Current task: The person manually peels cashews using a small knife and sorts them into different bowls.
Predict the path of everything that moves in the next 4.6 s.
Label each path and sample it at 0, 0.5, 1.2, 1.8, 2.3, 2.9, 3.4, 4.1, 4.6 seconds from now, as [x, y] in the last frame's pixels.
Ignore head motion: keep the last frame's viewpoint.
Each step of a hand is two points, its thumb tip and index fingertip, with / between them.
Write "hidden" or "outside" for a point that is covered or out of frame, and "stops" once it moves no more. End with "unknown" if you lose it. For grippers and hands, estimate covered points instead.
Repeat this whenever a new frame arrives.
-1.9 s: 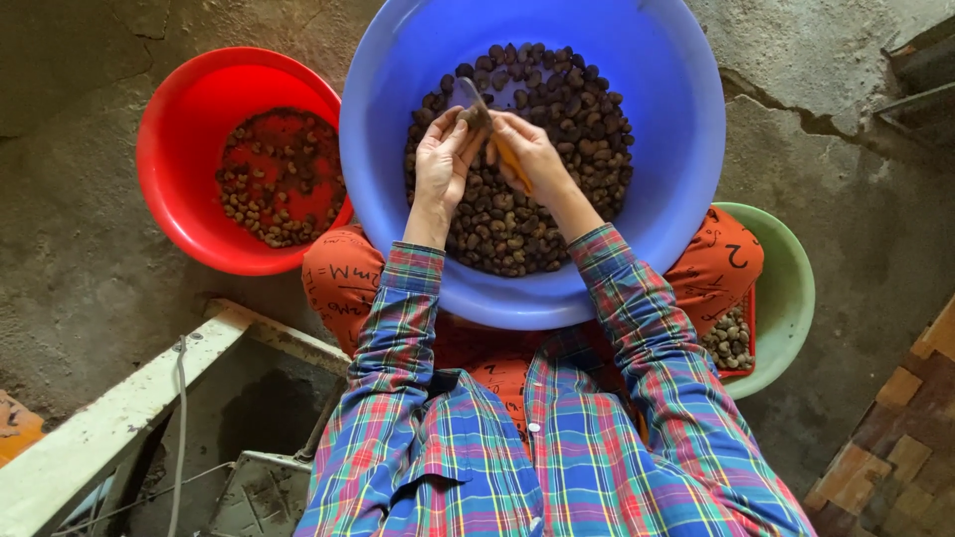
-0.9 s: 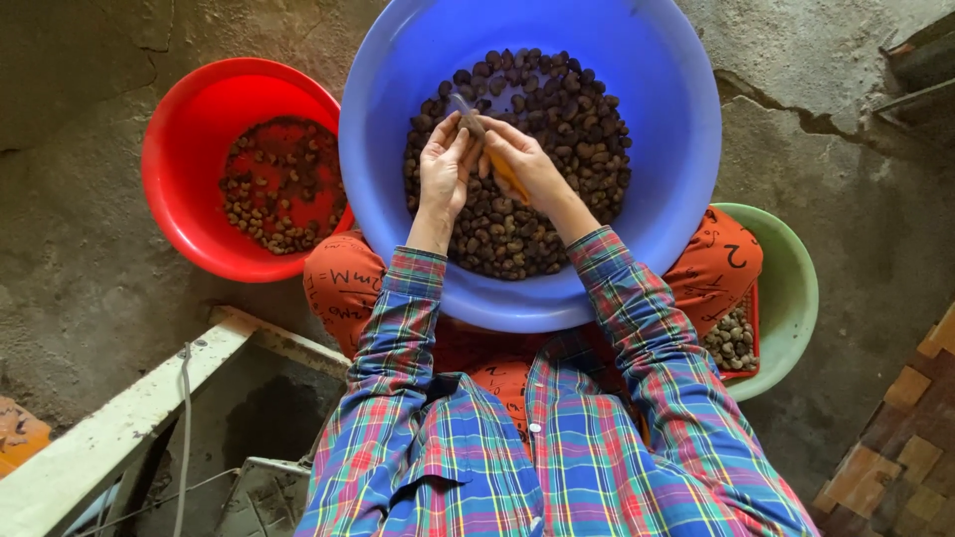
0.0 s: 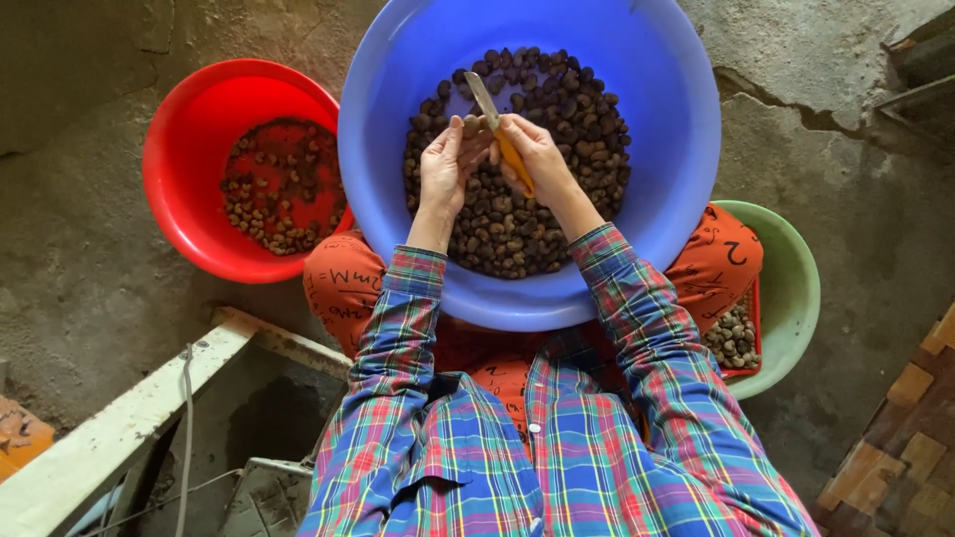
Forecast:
small knife with orange handle: [498, 130] [486, 140] [500, 121] [521, 116] [502, 127] [496, 140] [500, 135] [488, 131] [507, 126]
left hand: [452, 119]/[471, 121] [453, 115]/[464, 124] [405, 103]/[405, 94] [470, 143]/[469, 131] [469, 125]/[468, 107] [467, 122]/[465, 100] [466, 125]/[471, 97] [467, 121]/[474, 104] [474, 122]/[476, 100]
right hand: [510, 118]/[490, 112] [496, 125]/[481, 112] [499, 125]/[489, 116] [532, 101]/[503, 104] [508, 115]/[489, 108] [498, 126]/[481, 114] [507, 120]/[484, 110] [493, 128]/[482, 106] [515, 113]/[493, 106]

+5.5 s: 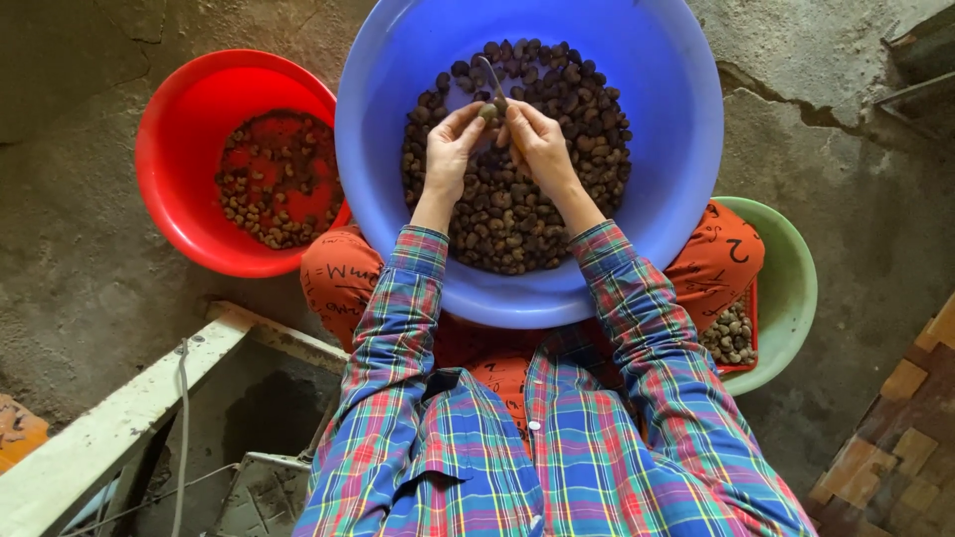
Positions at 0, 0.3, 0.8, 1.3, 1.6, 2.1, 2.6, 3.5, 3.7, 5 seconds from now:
right hand: [512, 110]/[494, 100] [502, 118]/[488, 101] [498, 122]/[491, 95] [524, 104]/[502, 101] [522, 103]/[500, 96] [502, 117]/[487, 97] [525, 101]/[504, 97] [511, 111]/[491, 98] [509, 112]/[496, 96] [492, 126]/[493, 116]

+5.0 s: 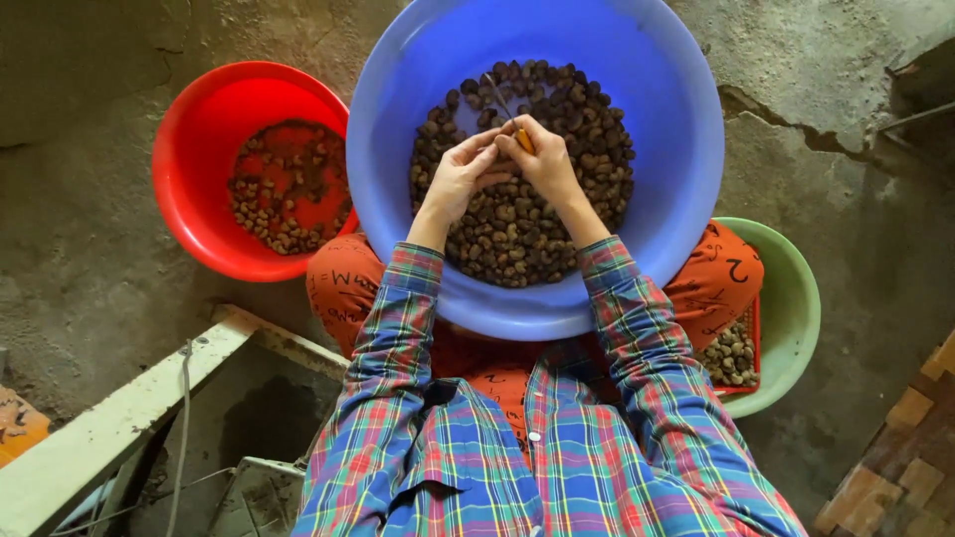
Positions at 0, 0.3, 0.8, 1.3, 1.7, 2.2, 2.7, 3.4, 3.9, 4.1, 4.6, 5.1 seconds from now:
small knife with orange handle: [513, 124] [499, 129] [490, 137] [492, 143] [493, 144] [494, 143] [507, 140] [507, 141] [490, 158] [493, 153] stops
brown cashew nut: [504, 130] [484, 130] [481, 132] [485, 127] [483, 128] [480, 123] [482, 131] [483, 134] stops
left hand: [493, 147]/[499, 129] [470, 138]/[466, 125] [473, 138]/[471, 121] [474, 138]/[471, 122] [475, 134]/[470, 119] [479, 134]/[477, 120] [465, 123]/[483, 128] [470, 133]/[478, 129] [459, 135]/[460, 132] [469, 145]/[468, 121] [467, 144]/[466, 124] [469, 144]/[473, 125]
right hand: [498, 141]/[500, 132] [512, 129]/[497, 117] [504, 134]/[485, 119] [507, 136]/[491, 117] [503, 139]/[490, 117] [502, 137]/[490, 118] [517, 126]/[496, 118] [517, 127]/[497, 119] [496, 144]/[480, 130] [496, 141]/[485, 118] [494, 142]/[476, 126] [504, 137]/[482, 127]

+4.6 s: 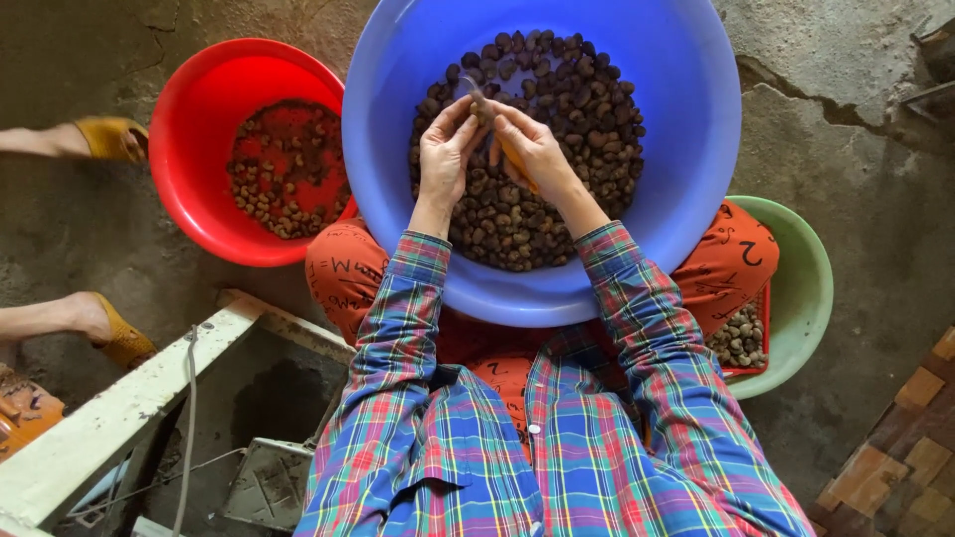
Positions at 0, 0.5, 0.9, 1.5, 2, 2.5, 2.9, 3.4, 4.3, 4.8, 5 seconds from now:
small knife with orange handle: [497, 128] [503, 128] [549, 88] [522, 133] [513, 108] [507, 120] [514, 120] [496, 137] [515, 117] [499, 140] [505, 133]
brown cashew nut: [479, 109] [481, 111] [404, 90] hidden hidden hidden hidden hidden hidden hidden hidden
brown cashew nut: hidden hidden hidden hidden [495, 115] [486, 111] [486, 111] [474, 114] [478, 119] stops
left hand: [471, 121]/[469, 98] [474, 121]/[478, 100] [405, 93]/[398, 74] [330, 91]/[312, 73] [489, 127]/[494, 105] [476, 122]/[479, 98] [479, 123]/[480, 99] [467, 122]/[458, 86] [477, 129]/[446, 87] [481, 130]/[426, 84] [483, 130]/[426, 84]
right hand: [499, 119]/[481, 101] [510, 113]/[487, 102] [549, 79]/[531, 71] [526, 142]/[531, 134] [498, 123]/[504, 117] [514, 108]/[493, 102] [521, 103]/[500, 95] [499, 124]/[480, 108] [520, 107]/[500, 102] [501, 126]/[484, 116] [511, 116]/[488, 113]

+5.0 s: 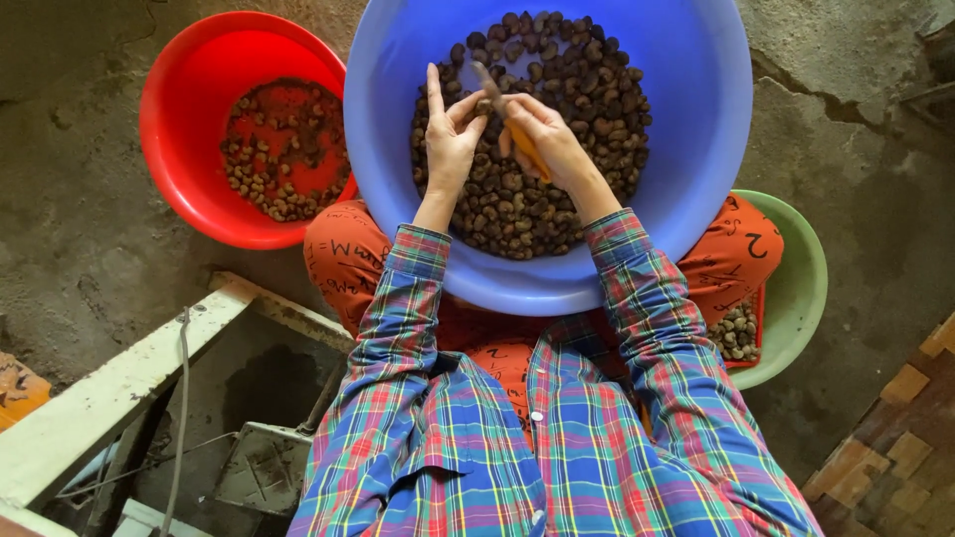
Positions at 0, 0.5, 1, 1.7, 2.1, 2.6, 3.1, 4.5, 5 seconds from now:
small knife with orange handle: [509, 121] [506, 115] [548, 88] [529, 120] [541, 76] [527, 96] [491, 106] stops
brown cashew nut: hidden hidden hidden hidden [529, 100] [467, 93] [482, 90] stops
left hand: [486, 117]/[428, 68] [480, 115]/[426, 68] [148, 91]/[159, 83] [453, 80]/[463, 58] [452, 119]/[453, 100] [451, 91]/[453, 81] [466, 96]/[471, 83] stops
right hand: [516, 103]/[492, 100] [513, 99]/[493, 98] [563, 107]/[559, 82] [537, 139]/[540, 126] [535, 96]/[530, 95] [531, 76]/[511, 61] [494, 103]/[481, 75] [497, 99]/[484, 65] [498, 99]/[483, 65]

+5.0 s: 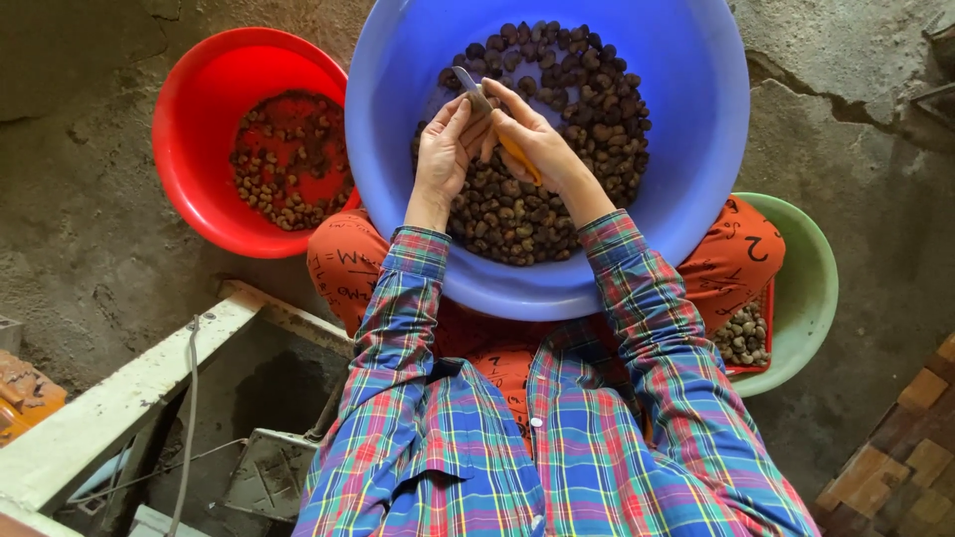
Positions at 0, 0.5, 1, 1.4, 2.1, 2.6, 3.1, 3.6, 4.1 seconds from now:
small knife with orange handle: [494, 124] [507, 113] [499, 131] [499, 115] [498, 100] [500, 106] [489, 112] [511, 105] [491, 122]
right hand: [499, 111]/[485, 77] [512, 98]/[489, 84] [496, 113]/[484, 80] [503, 106]/[483, 86] [504, 103]/[488, 84] [508, 100]/[491, 76] [495, 110]/[479, 86] [519, 95]/[494, 90] [493, 114]/[480, 88]

